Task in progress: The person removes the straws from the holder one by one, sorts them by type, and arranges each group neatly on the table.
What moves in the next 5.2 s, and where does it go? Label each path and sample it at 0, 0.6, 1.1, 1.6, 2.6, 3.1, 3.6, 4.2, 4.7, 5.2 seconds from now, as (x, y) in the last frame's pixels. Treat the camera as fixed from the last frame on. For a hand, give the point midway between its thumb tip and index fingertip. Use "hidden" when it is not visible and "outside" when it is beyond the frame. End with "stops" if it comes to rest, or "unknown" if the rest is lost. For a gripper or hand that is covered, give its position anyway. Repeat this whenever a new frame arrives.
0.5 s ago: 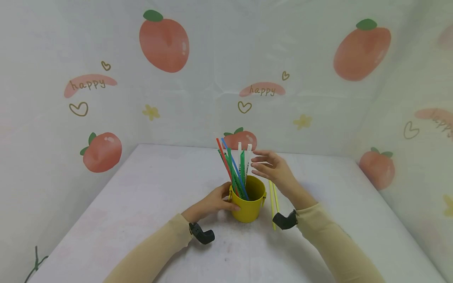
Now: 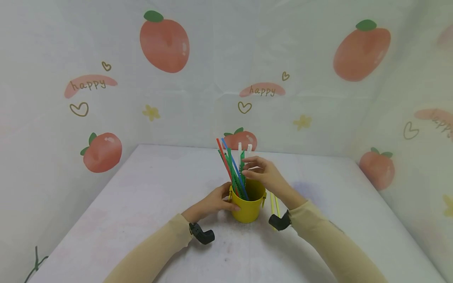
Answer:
blue straw: (236, 171) (236, 171) (236, 172) (235, 172) (250, 158) (274, 138) (293, 137) (296, 151) (291, 165) (286, 181)
right hand: (241, 168) (237, 174) (237, 179) (237, 181) (248, 161) (271, 140) (292, 136) (297, 145) (291, 155) (286, 168)

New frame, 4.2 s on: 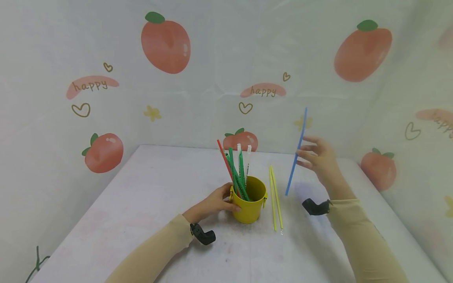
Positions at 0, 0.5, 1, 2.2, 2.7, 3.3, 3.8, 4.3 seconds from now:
blue straw: (297, 152) (291, 166) (287, 181) (284, 196) stops
right hand: (298, 145) (292, 156) (287, 169) (281, 187) stops

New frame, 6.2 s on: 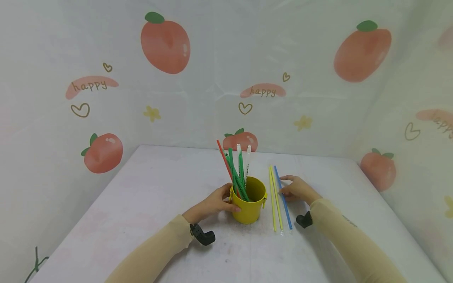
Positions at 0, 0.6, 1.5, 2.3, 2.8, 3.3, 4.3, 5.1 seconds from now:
right hand: (280, 186) (282, 184) (263, 160) (240, 171) (235, 173) (233, 173) (232, 179) (234, 178)

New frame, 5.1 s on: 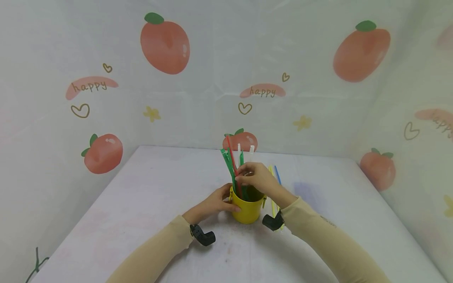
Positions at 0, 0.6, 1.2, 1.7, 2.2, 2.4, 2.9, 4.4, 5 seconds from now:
red straw: (235, 170) (255, 155) (290, 137) (300, 148) (300, 164) (299, 170) (296, 184) (289, 197) (289, 198)
right hand: (234, 178) (253, 152) (290, 130) (301, 137) (302, 150) (300, 156) (294, 170) (285, 186) (285, 187)

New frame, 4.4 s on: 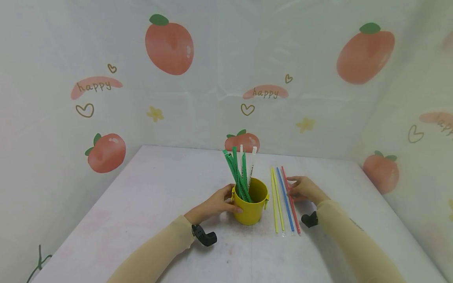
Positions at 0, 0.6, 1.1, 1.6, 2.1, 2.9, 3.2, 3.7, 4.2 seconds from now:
right hand: (287, 188) (287, 188) (288, 188) (289, 188) (289, 188) (291, 169) (289, 158) (278, 153) (255, 159)

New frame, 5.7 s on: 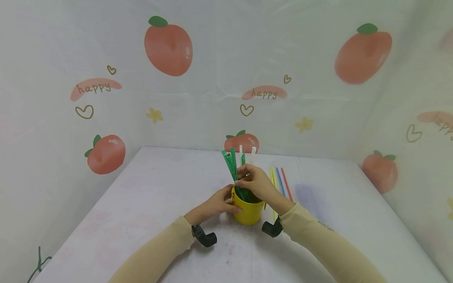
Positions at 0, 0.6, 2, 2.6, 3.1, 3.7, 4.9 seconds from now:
green wrapped straw: (236, 177) (243, 170) (296, 146) (303, 160) (301, 179) (299, 190) (297, 196)
right hand: (234, 179) (241, 170) (299, 133) (307, 147) (300, 165) (296, 179) (294, 186)

